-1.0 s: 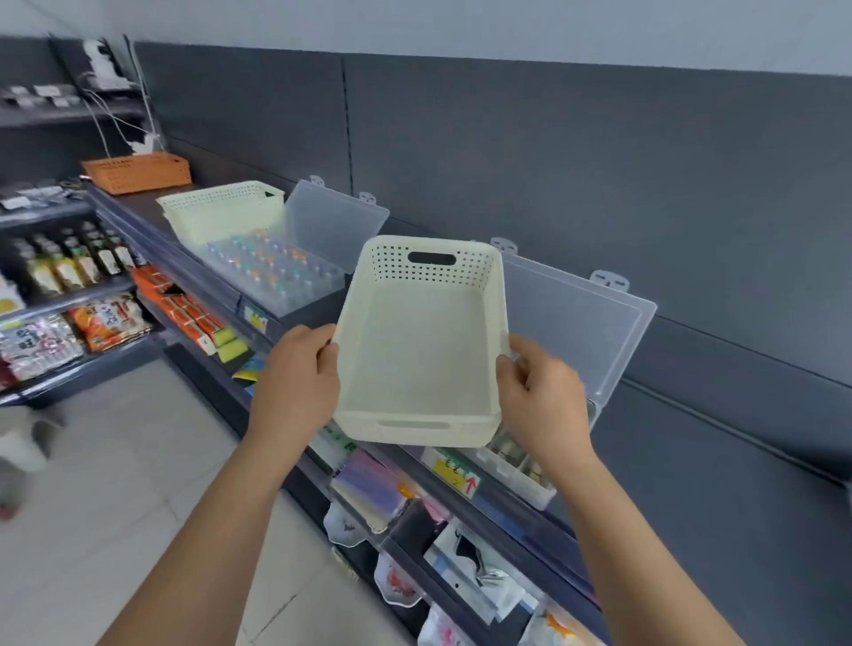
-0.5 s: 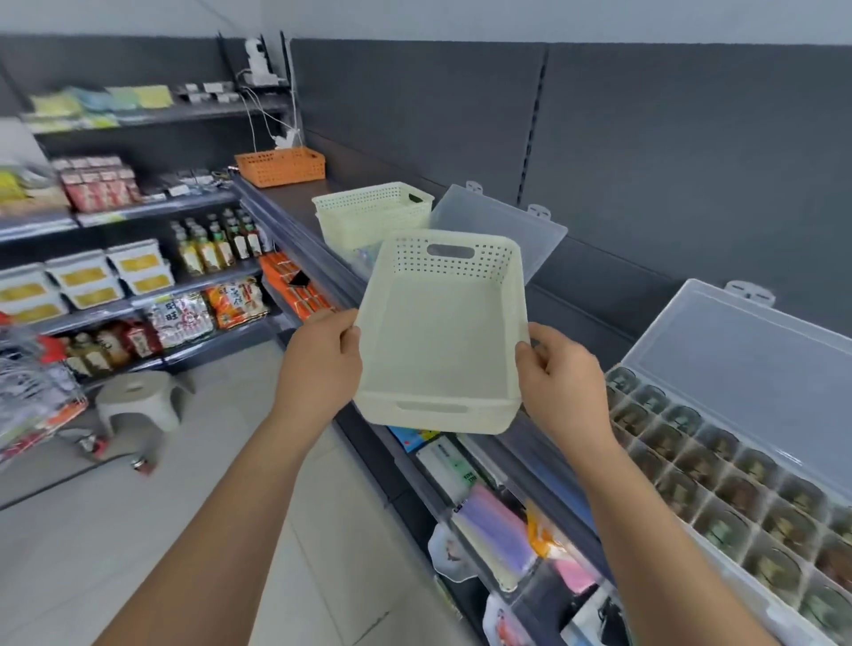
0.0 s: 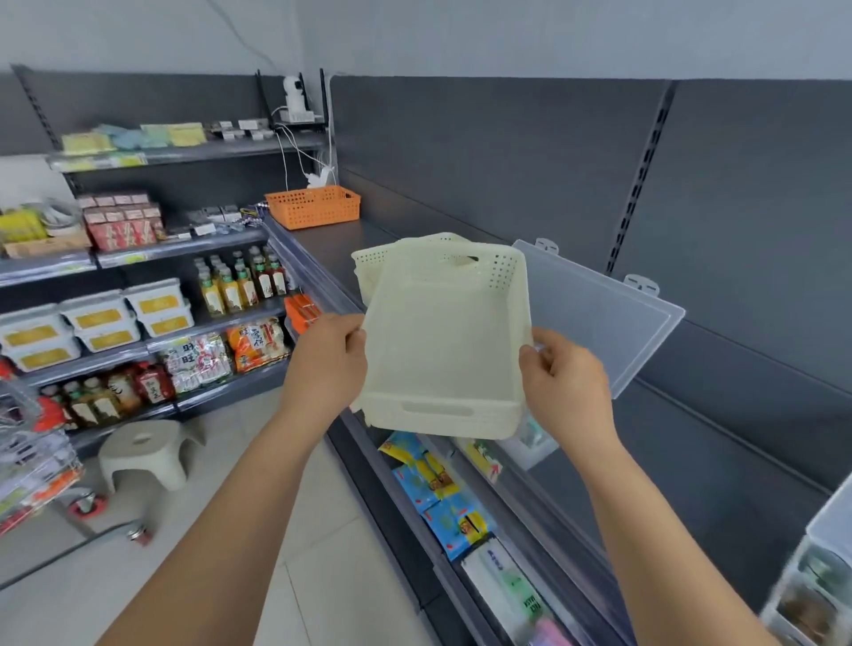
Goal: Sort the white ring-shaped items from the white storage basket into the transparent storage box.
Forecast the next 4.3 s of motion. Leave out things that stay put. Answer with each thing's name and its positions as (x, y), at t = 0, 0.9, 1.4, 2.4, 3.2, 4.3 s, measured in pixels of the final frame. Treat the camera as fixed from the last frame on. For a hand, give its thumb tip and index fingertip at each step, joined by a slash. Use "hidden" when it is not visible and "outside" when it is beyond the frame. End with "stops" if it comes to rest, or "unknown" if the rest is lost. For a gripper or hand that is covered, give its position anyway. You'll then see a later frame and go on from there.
white perforated plastic basket: (443, 337) (384, 227) (398, 231) (403, 244) (351, 196) (323, 195)
pale cream perforated plastic basket: (373, 266) (373, 266) (373, 266) (369, 279) (327, 230) (300, 220)
left hand: (348, 325)/(369, 344) (335, 216)/(339, 230) (363, 215)/(369, 226) (380, 233)/(395, 231) (329, 191)/(342, 182) (309, 185)/(320, 175)
right hand: (536, 346)/(522, 345) (428, 227)/(428, 229) (428, 232)/(438, 231) (416, 249)/(438, 258) (363, 201)/(379, 192) (325, 189)/(346, 194)

